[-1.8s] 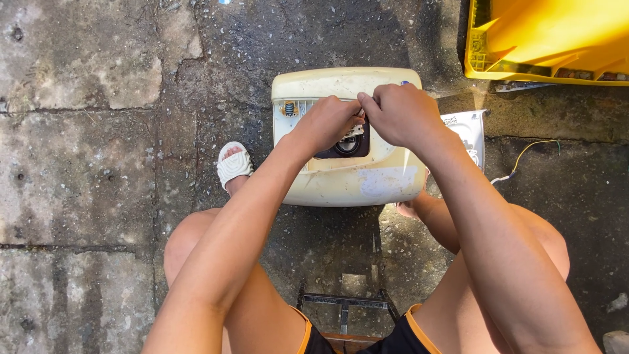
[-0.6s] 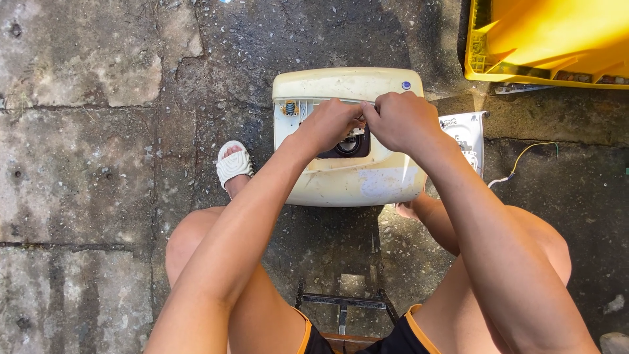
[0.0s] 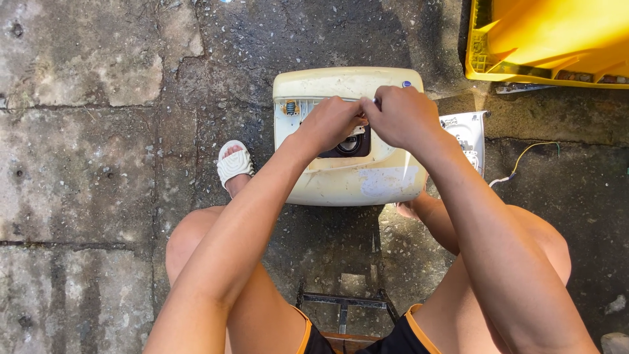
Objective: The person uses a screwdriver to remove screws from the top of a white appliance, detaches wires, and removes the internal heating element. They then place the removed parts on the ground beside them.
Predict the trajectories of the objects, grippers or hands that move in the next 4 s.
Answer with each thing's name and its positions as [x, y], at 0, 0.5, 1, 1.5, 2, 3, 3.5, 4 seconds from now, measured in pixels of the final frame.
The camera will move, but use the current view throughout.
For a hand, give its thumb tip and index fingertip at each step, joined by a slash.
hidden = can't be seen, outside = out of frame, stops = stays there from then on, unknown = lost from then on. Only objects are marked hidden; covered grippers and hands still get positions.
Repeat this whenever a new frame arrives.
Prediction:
small silver wrench: [368, 105] [370, 108] [372, 110] [375, 112] [372, 110] [366, 105] [367, 103] [365, 90]
left hand: [361, 120]/[360, 117] [357, 126]/[358, 123] [357, 117]/[357, 119] [360, 129]/[358, 126] [362, 117]/[358, 117] [358, 123]/[354, 123] [361, 122]/[355, 123] [365, 104]/[360, 106]
right hand: [364, 99]/[380, 117] [367, 105]/[379, 125] [364, 94]/[380, 116] [367, 113]/[379, 126] [366, 94]/[380, 115] [362, 106]/[373, 116] [368, 105]/[373, 108] [367, 85]/[378, 98]

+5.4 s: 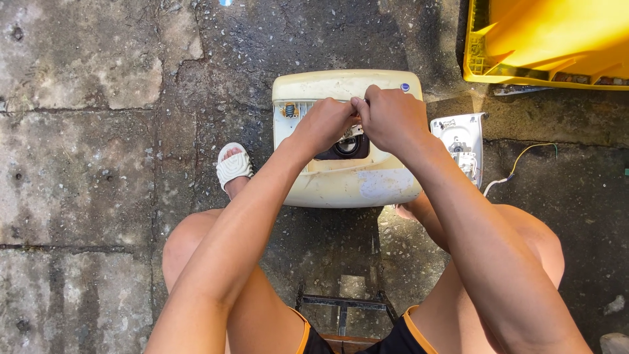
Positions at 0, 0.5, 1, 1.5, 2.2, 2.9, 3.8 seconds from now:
small silver wrench: hidden hidden [374, 108] [359, 93] [336, 127] [341, 130] [340, 111]
flat metal mounting bracket: [352, 132] [352, 132] [352, 132] [352, 132] [339, 138] [344, 136] [346, 134]
left hand: [357, 118]/[353, 113] [358, 120]/[360, 118] [362, 123]/[361, 124] [355, 107]/[350, 107] [340, 148]/[336, 129] [338, 140]/[342, 128] [340, 125]/[340, 123]
right hand: [360, 98]/[372, 109] [365, 99]/[382, 119] [367, 107]/[380, 120] [372, 80]/[379, 108] [349, 136]/[354, 134] [350, 136]/[354, 131] [355, 125]/[351, 121]

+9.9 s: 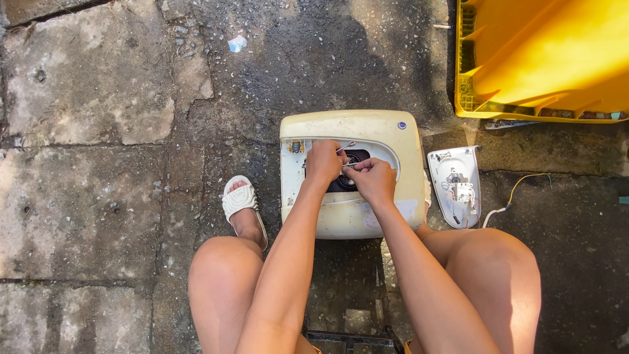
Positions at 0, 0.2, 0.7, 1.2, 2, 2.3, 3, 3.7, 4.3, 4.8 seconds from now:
small silver wrench: [345, 147] [345, 147] [345, 147] [344, 147] [346, 147] [346, 147] [343, 149] [331, 157] [327, 162] [328, 162]
flat metal mounting bracket: [346, 169] [346, 169] [345, 169] [351, 168] [352, 168] [352, 167] [375, 164] [463, 167] [458, 157] [456, 158]
left hand: [344, 158]/[343, 160] [344, 159]/[343, 160] [346, 160]/[343, 161] [345, 160]/[344, 162] [344, 159]/[344, 160] [344, 159]/[345, 159] [345, 162]/[344, 160] [339, 164]/[338, 166] [336, 167]/[332, 168] [337, 167]/[332, 168]
right hand: [346, 171]/[356, 169] [347, 171]/[355, 169] [347, 171]/[355, 169] [364, 159]/[363, 157] [356, 175]/[350, 160] [356, 173]/[353, 159] [385, 167]/[379, 156] [469, 172]/[467, 169] [460, 156]/[458, 160] [457, 157]/[458, 161]

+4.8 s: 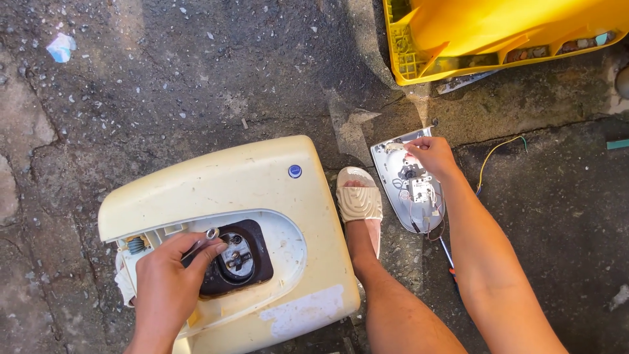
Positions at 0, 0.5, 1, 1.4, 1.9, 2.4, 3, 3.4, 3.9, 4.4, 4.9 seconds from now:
small silver wrench: [201, 242] [201, 241] [199, 241] [199, 241] [206, 233] [220, 219] [227, 212] [180, 233] [128, 295] [162, 272] [154, 278]
flat metal mounting bracket: [403, 152] [405, 169] [408, 163] [398, 162] stops
left hand: [218, 246]/[214, 246] [220, 247]/[216, 243] [218, 246]/[215, 243] [218, 245]/[216, 242] [225, 241]/[221, 237] [230, 228]/[228, 228] [235, 225]/[235, 224] [187, 241]/[197, 231] [111, 277]/[125, 272] [154, 258]/[151, 256] [217, 284]/[217, 272]
right hand: [406, 146]/[408, 149] [409, 169]/[409, 168] [408, 163]/[409, 161] [422, 145]/[423, 152] [425, 182]/[421, 177] [379, 302]/[362, 277] [242, 258]/[232, 247] [236, 253]/[234, 248] [236, 252]/[236, 245] [236, 248]/[236, 241] [240, 241]/[241, 233]

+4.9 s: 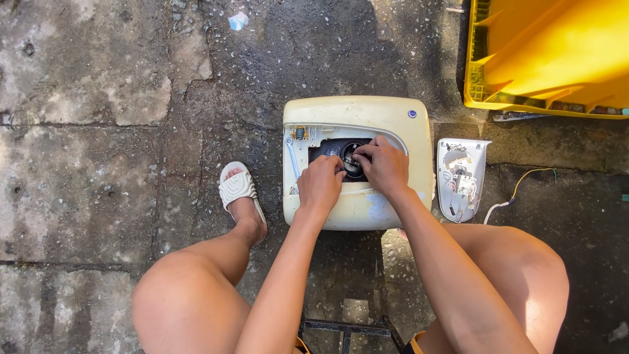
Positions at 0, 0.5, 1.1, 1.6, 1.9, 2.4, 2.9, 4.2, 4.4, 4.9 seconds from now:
heating element with black oval flange: [353, 161] [357, 159] [356, 162] [352, 160] [349, 160] [351, 159] [349, 158] [356, 132] [354, 132] [345, 129]
left hand: [342, 174]/[341, 168] [348, 166]/[347, 168] [344, 147]/[346, 158] [345, 150]/[350, 150] [342, 154]/[342, 160] [351, 154]/[345, 161] [343, 151]/[335, 159] [359, 88]/[355, 91] [356, 90]/[351, 93] [333, 85]/[330, 90]
right hand: [357, 157]/[356, 153] [360, 156]/[355, 155] [362, 167]/[360, 156] [353, 171]/[359, 164] [350, 167]/[358, 165] [348, 168]/[354, 164] [463, 124]/[457, 117] [422, 117]/[419, 107] [394, 151]/[393, 142] [353, 157]/[351, 162]

